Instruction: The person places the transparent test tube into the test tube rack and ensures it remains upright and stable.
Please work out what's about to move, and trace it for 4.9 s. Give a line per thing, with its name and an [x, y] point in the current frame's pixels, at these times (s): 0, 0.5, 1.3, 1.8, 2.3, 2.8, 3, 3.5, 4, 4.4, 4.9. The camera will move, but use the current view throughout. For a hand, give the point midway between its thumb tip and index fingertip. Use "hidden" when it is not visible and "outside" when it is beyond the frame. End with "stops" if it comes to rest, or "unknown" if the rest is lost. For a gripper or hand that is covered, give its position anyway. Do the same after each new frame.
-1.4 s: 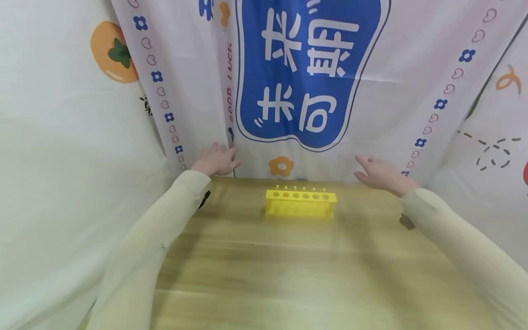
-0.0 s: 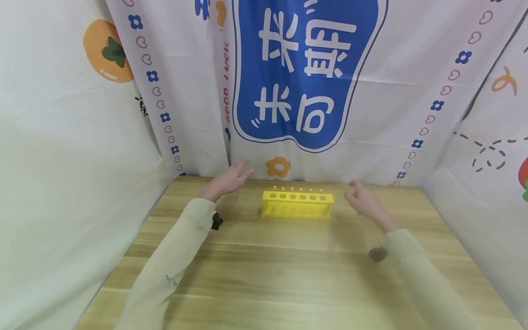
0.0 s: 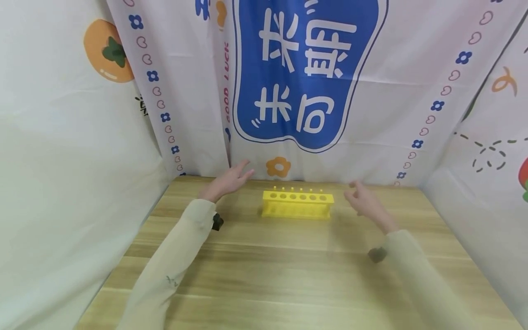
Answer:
transparent test tube: hidden hidden hidden [333, 233] [333, 233] [334, 233] [336, 233] [345, 226] [348, 214] [350, 210] [351, 207]
left hand: [245, 166] [248, 174] [254, 188] [256, 193] [257, 196] [257, 195] [257, 195] [258, 200] stops
right hand: [338, 189] [335, 196] [332, 203] [330, 210] [326, 216] [326, 219] [326, 218] [334, 208] [340, 199] [342, 195] [343, 192]

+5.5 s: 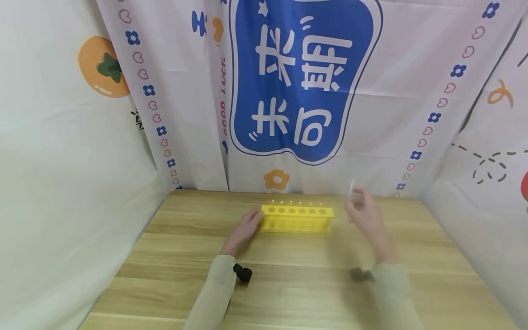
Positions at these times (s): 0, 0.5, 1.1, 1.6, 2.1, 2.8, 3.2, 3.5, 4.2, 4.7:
transparent test tube: [348, 207] [336, 197] [331, 191] [334, 191] [333, 190] [330, 193] [329, 195] [328, 197] [325, 204] [325, 208]
right hand: [341, 194] [329, 183] [324, 177] [329, 176] [329, 178] [325, 180] [323, 183] [323, 186] [319, 191] [319, 195]

